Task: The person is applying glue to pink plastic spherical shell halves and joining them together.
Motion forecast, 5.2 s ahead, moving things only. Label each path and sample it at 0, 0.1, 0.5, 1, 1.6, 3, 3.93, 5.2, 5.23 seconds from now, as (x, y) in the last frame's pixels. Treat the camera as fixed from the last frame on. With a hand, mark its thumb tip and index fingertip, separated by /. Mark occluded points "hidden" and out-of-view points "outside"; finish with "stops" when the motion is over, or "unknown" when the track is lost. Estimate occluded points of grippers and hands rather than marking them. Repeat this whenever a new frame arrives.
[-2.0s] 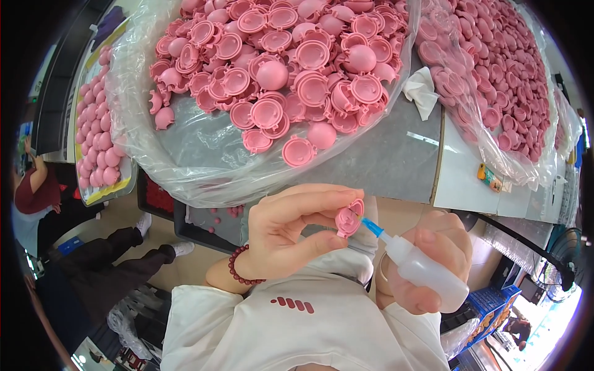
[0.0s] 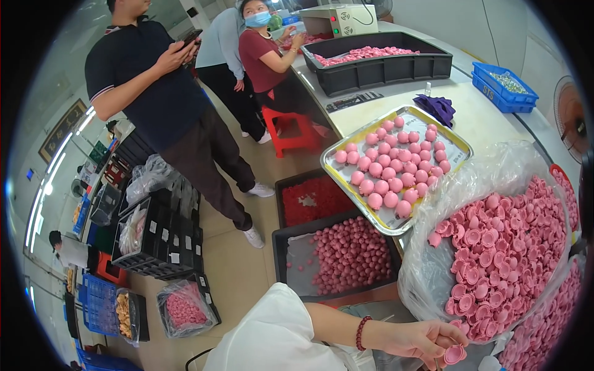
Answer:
pink plastic shell half: (454, 354) (453, 358) (453, 361) (451, 361) hidden outside outside (417, 220) (406, 210)
pink plastic shell cap: hidden hidden hidden hidden hidden hidden outside (417, 221) (406, 211)
left hand: (443, 356)/(465, 346) (444, 358)/(464, 349) (445, 362)/(463, 353) (442, 369)/(459, 357) outside outside outside/(445, 364) (420, 245)/(421, 227) (410, 216)/(407, 202)

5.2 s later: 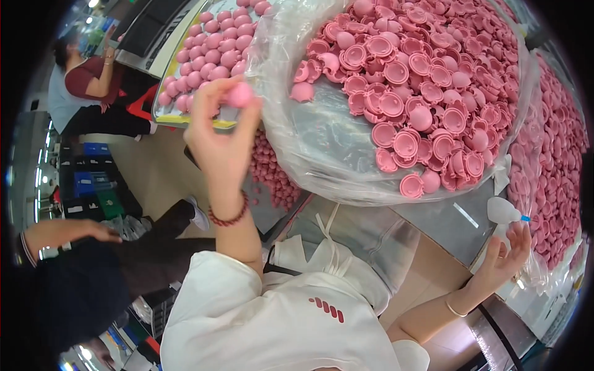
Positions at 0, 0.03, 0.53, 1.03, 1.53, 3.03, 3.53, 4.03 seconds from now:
translucent glue bottle with blue nozzle: (503, 211) (503, 211) (513, 270) (499, 303) (480, 297) (505, 222) stops
pink plastic shell half: (302, 92) (302, 92) (312, 90) (434, 246) (438, 255) (437, 252) (440, 247) (434, 243)
left hand: (271, 116)/(254, 97) (243, 94)/(227, 84) (317, 98)/(316, 78) (433, 240)/(440, 231) (422, 276)/(439, 239) (425, 253)/(443, 235) (421, 260)/(444, 225) (418, 232)/(444, 226)
right hand: (505, 241)/(528, 233) (503, 232)/(528, 224) (516, 280)/(524, 255) (495, 344)/(517, 287) (454, 358)/(484, 276) (494, 227)/(519, 218) (538, 239)/(543, 233) (492, 260)/(498, 250)

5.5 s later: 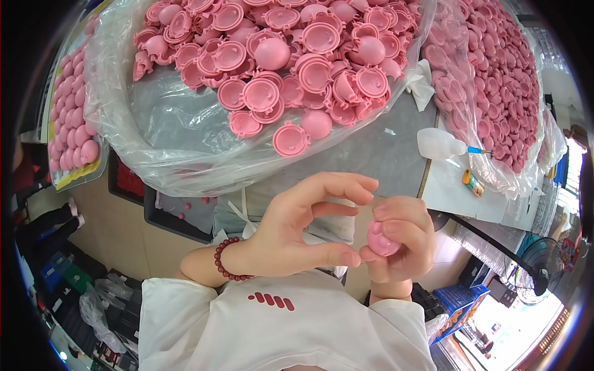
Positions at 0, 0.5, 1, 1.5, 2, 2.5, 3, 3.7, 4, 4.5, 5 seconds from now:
translucent glue bottle with blue nozzle: (441, 145) (441, 145) (441, 145) (473, 185) (467, 204) (450, 242) (471, 243) (446, 281) (447, 274) (439, 272) (431, 141)
pink plastic shell half: (381, 240) (369, 246) (362, 247) (184, 219) hidden hidden hidden hidden hidden hidden hidden
pink plastic shell cap: (383, 237) (371, 243) (363, 245) (187, 220) hidden hidden hidden hidden hidden hidden hidden
pink plastic shell half: hidden hidden hidden hidden hidden (323, 194) (348, 216) (350, 219) (348, 221) (341, 213) (342, 232)
left hand: (354, 265)/(362, 194) (359, 272)/(377, 214) (352, 271)/(369, 222) (207, 228)/(173, 181) (111, 86)/(102, 74) (302, 221)/(312, 204) (335, 237)/(334, 185) (337, 250)/(345, 197) (335, 254)/(346, 199) (330, 231)/(342, 200) (322, 263)/(350, 201)
right hand: (352, 242)/(383, 226) (382, 264)/(371, 233) (427, 249)/(438, 196) (473, 181)/(473, 161) (468, 213)/(466, 178) (457, 257)/(429, 208) (462, 273)/(470, 213) (429, 336)/(429, 238) (436, 334)/(435, 234) (413, 322)/(429, 234) (428, 149)/(460, 133)

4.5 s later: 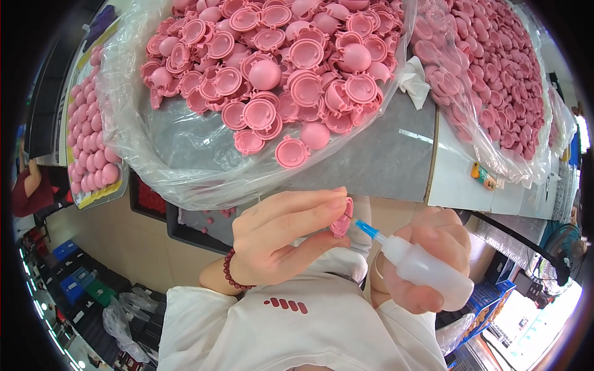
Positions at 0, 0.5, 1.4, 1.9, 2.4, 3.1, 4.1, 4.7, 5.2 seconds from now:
translucent glue bottle with blue nozzle: (424, 270) (426, 138) (425, 140) (425, 140) (425, 140) (425, 140) (425, 140) (449, 157) (433, 155)
pink plastic shell half: (343, 217) (338, 234) (342, 223) (336, 231) (356, 228) (365, 236) (358, 236) (308, 215) (316, 246)
pink plastic shell cap: hidden hidden (505, 173) (444, 175) (427, 230) (370, 236) (359, 233) (309, 217) (317, 247)
left hand: (335, 235)/(340, 205) (322, 265)/(343, 205) (325, 254)/(342, 187) (300, 242)/(356, 202) (350, 259)/(353, 187) (355, 265)/(370, 213) (354, 264)/(360, 217) (255, 210)/(324, 203) (296, 281)/(331, 227)
right hand: (412, 321)/(424, 232) (428, 146)/(459, 126) (507, 178)/(503, 171) (455, 172)/(458, 157) (412, 237)/(435, 210) (351, 254)/(383, 235) (360, 244)/(382, 242) (440, 155)/(457, 138) (432, 155)/(438, 137)

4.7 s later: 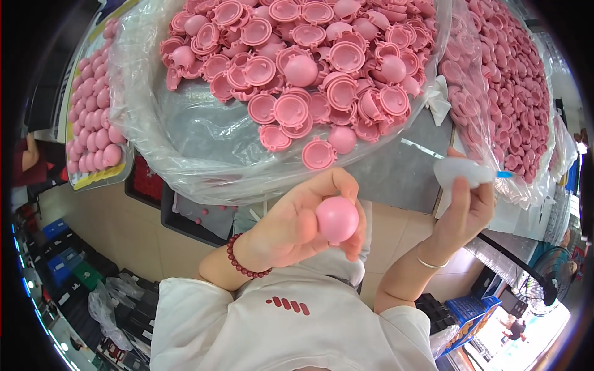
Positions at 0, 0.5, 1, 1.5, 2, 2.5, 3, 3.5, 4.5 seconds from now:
translucent glue bottle with blue nozzle: (463, 173) (449, 170) (460, 182) (467, 182) (466, 195) (413, 255) (449, 295) (417, 301) (424, 291)
pink plastic shell half: (337, 219) (342, 250) (108, 148) hidden hidden hidden hidden hidden hidden
pink plastic shell cap: (338, 221) (343, 251) (109, 149) hidden hidden hidden hidden hidden hidden
pink plastic shell half: (173, 79) (173, 79) (173, 79) (173, 79) (169, 88) (359, 232) (357, 234) (356, 231) (344, 230)
left hand: (289, 211)/(348, 208) (323, 286)/(354, 232) (122, 146)/(107, 131) (177, 87)/(164, 80) (164, 96)/(161, 93) (355, 249)/(368, 194) (348, 269)/(348, 203) (344, 267)/(343, 204) (338, 255)/(344, 213)
right hand: (453, 171)/(469, 156) (447, 170)/(453, 154) (464, 183)/(460, 164) (470, 187)/(467, 166) (468, 201)/(467, 177) (415, 281)/(405, 226) (446, 340)/(467, 265) (400, 351)/(411, 265) (412, 342)/(425, 254)

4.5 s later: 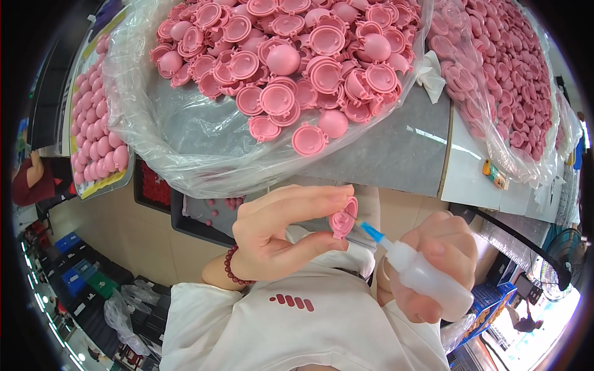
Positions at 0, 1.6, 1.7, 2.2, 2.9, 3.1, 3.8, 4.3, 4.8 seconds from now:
translucent glue bottle with blue nozzle: (428, 278) (453, 123) (453, 123) (453, 123) (453, 123) (453, 123) (453, 123) (453, 123) (456, 132)
pink plastic shell half: (343, 218) (345, 228) (352, 226) (359, 230) (382, 235) (395, 236) (383, 235) (378, 244) (316, 240)
pink plastic shell cap: hidden (479, 138) (457, 163) (454, 207) (388, 236) (397, 233) (385, 234) (380, 242) (318, 240)
left hand: (340, 244)/(341, 200) (318, 265)/(347, 195) (336, 274)/(352, 197) (349, 254)/(369, 197) (371, 264)/(381, 206) (377, 257)/(383, 193) (379, 267)/(386, 207) (377, 271)/(386, 218) (323, 271)/(316, 214)
right hand: (418, 335)/(428, 237) (491, 158)/(495, 136) (460, 176)/(463, 152) (441, 207)/(457, 185) (372, 231)/(400, 230) (370, 237)/(397, 219) (390, 250)/(379, 224) (391, 262)/(398, 194) (455, 134)/(461, 125)

